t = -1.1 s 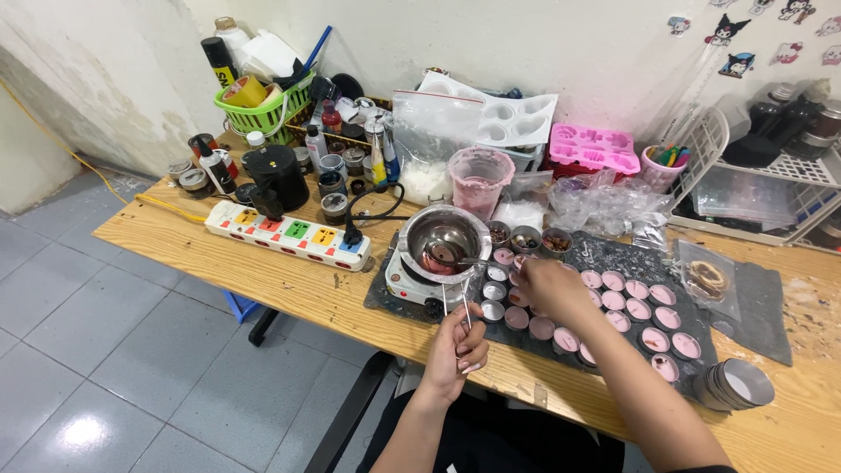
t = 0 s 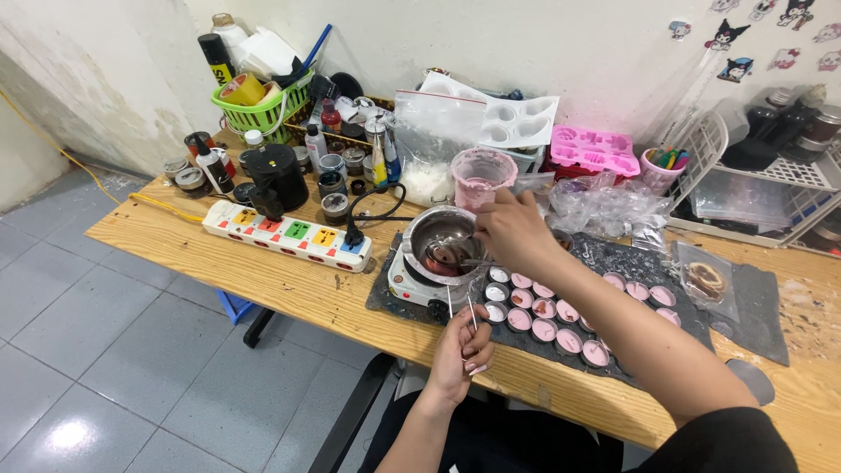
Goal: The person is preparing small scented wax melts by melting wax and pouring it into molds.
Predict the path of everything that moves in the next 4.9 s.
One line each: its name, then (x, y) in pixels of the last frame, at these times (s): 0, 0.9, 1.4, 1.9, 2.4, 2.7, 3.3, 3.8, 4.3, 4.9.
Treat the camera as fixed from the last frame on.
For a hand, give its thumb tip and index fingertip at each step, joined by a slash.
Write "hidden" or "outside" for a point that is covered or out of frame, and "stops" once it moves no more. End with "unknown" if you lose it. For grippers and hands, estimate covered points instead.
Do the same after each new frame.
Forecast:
metal tweezers: hidden hidden hidden hidden hidden (583, 210) (573, 244) (540, 242) (567, 232) (541, 211)
pink wax tealight: (510, 256) (510, 256) (510, 256) (510, 256) (510, 256) (510, 256) (510, 256) (510, 256) (522, 226) (463, 248)
right hand: (478, 237)/(483, 233) (529, 241)/(535, 237) (567, 240)/(576, 238) (595, 240)/(599, 243) (607, 234)/(600, 232) (592, 220)/(601, 213) (558, 242)/(562, 244) (530, 243)/(533, 237) (562, 228)/(562, 221) (524, 212)/(528, 206)

